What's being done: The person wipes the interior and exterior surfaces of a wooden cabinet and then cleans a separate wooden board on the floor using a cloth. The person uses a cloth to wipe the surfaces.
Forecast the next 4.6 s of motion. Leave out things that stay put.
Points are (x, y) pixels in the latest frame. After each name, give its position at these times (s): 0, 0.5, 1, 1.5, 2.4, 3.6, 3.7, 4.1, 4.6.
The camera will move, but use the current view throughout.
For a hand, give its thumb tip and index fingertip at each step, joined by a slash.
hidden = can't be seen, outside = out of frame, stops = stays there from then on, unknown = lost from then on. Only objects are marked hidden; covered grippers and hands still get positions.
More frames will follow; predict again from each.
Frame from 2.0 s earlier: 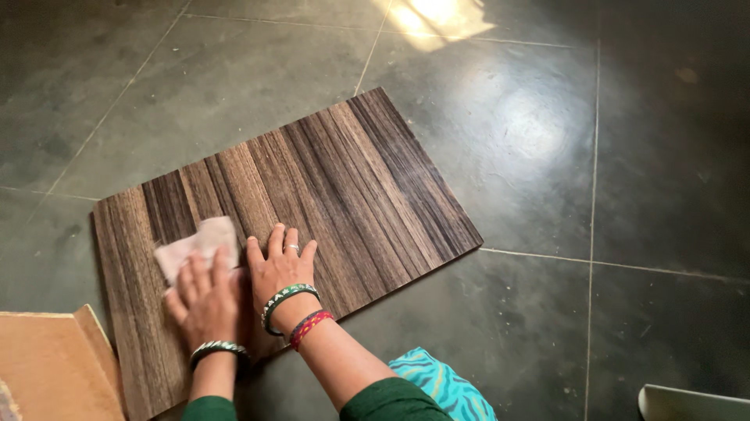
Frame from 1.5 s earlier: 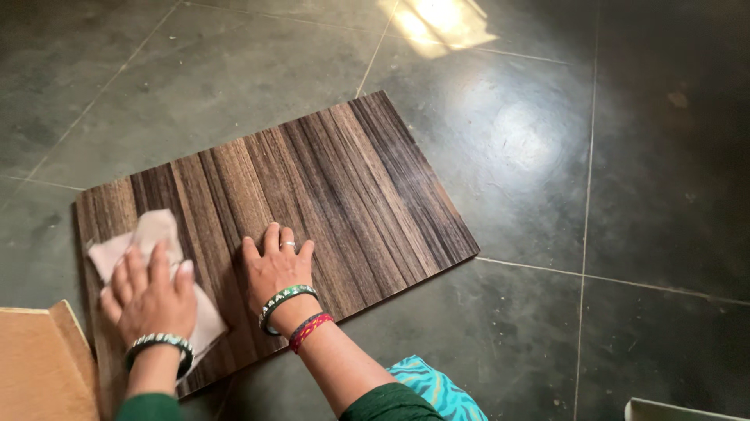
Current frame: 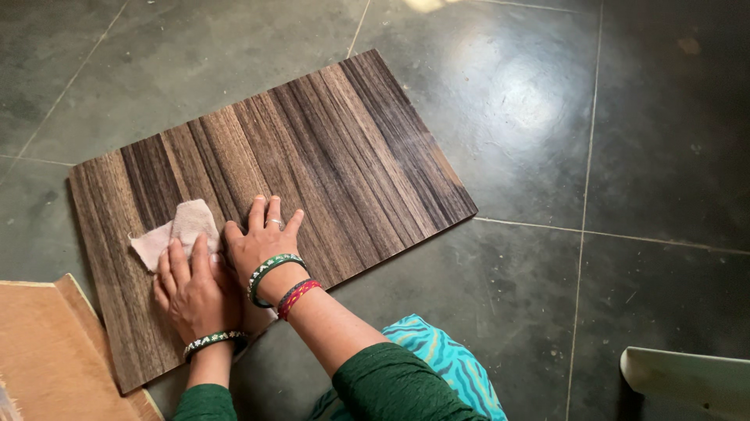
pale pink cloth: (193, 257) (194, 252) (163, 235) (246, 281) (203, 278) (244, 224) (241, 228) (132, 287) (138, 327)
left hand: (216, 257)/(199, 234) (222, 246)/(200, 236) (206, 222)/(167, 206) (279, 274)/(265, 233) (242, 282)/(206, 253) (254, 234)/(257, 195) (246, 244)/(254, 205) (173, 264)/(143, 238) (179, 295)/(134, 282)
right hand: (242, 253)/(234, 222) (242, 249)/(233, 219) (217, 231)/(224, 185) (228, 252)/(220, 189) (226, 276)/(208, 238) (204, 258)/(209, 191) (210, 271)/(210, 208) (221, 281)/(212, 237) (225, 287)/(212, 249)

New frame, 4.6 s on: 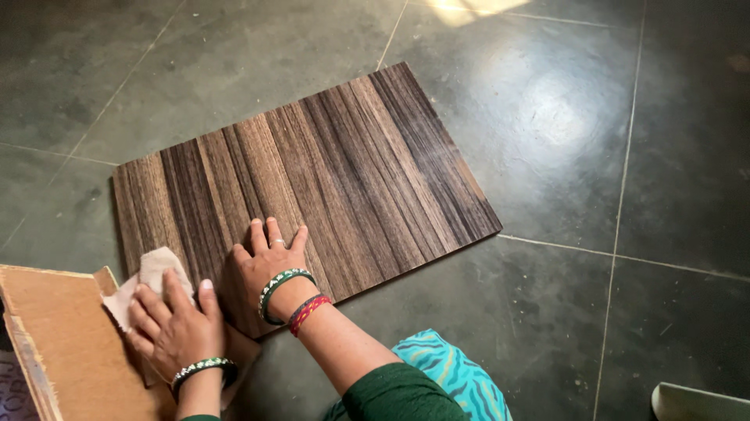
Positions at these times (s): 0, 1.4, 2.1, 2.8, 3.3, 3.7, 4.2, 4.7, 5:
pale pink cloth: (170, 313) (357, 215) (470, 211) (293, 198) (233, 171) (228, 177) (204, 175) (155, 190) (149, 216)
left hand: (207, 285)/(168, 271) (391, 238)/(382, 195) (510, 238)/(517, 197) (314, 218)/(310, 182) (254, 179)/(251, 149) (253, 179)/(248, 147) (224, 165)/(218, 135) (173, 174)/(159, 147) (169, 200)/(150, 173)
right hand: (250, 281)/(239, 243) (280, 216)/(284, 157) (282, 209)/(292, 147) (244, 231)/(286, 165) (258, 250)/(269, 188) (242, 266)/(272, 207) stops

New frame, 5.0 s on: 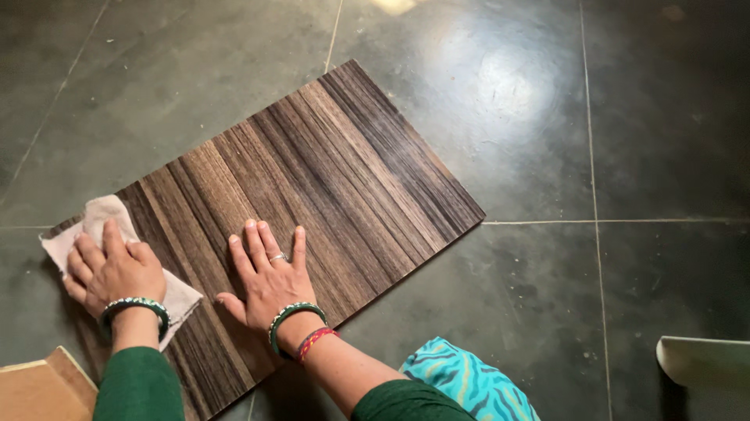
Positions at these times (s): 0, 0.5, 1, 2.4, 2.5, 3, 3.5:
pale pink cloth: (115, 264) (159, 275) (193, 271) (243, 192) (219, 185) (219, 161) (324, 112)
left hand: (133, 244)/(108, 220) (188, 262)/(169, 237) (219, 258)/(199, 232) (265, 212)/(256, 179) (244, 193)/(229, 164) (265, 155)/(227, 135) (317, 144)/(302, 97)
right hand: (219, 297)/(238, 235) (243, 276)/(240, 255) (246, 259)/(247, 194) (253, 233)/(258, 167) (254, 238)/(257, 168) (257, 210)/(267, 136) (290, 194)/(299, 115)

